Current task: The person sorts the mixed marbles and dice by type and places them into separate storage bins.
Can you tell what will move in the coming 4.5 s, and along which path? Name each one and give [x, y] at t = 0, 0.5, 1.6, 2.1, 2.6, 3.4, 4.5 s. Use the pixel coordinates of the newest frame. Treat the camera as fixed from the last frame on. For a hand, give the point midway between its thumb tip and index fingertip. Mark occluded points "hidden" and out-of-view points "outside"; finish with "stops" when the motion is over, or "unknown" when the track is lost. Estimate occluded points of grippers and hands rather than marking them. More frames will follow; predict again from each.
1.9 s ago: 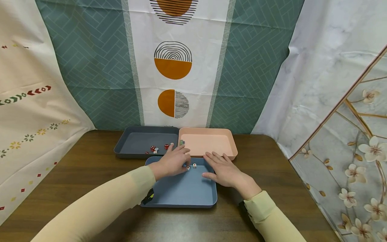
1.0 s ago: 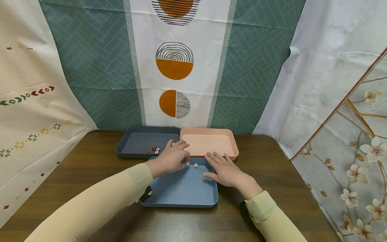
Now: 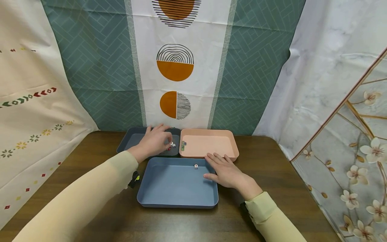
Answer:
small white die: [171, 143] [163, 139] [151, 135] [150, 135] [148, 151] stops
left hand: [168, 146] [160, 141] [147, 136] [147, 136] [148, 136] [163, 142] [184, 155]

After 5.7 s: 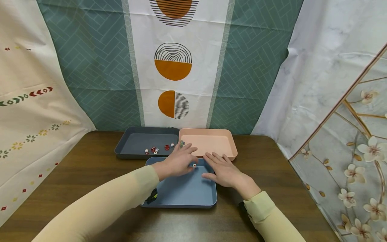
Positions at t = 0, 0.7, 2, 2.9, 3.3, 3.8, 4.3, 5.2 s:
small white die: [194, 165] [193, 166] [192, 168] [178, 152] [172, 145] [160, 141] [154, 139] [150, 138]
left hand: [194, 167] [192, 169] [189, 170] [177, 156] [168, 149] [158, 144] [151, 141] [147, 139]

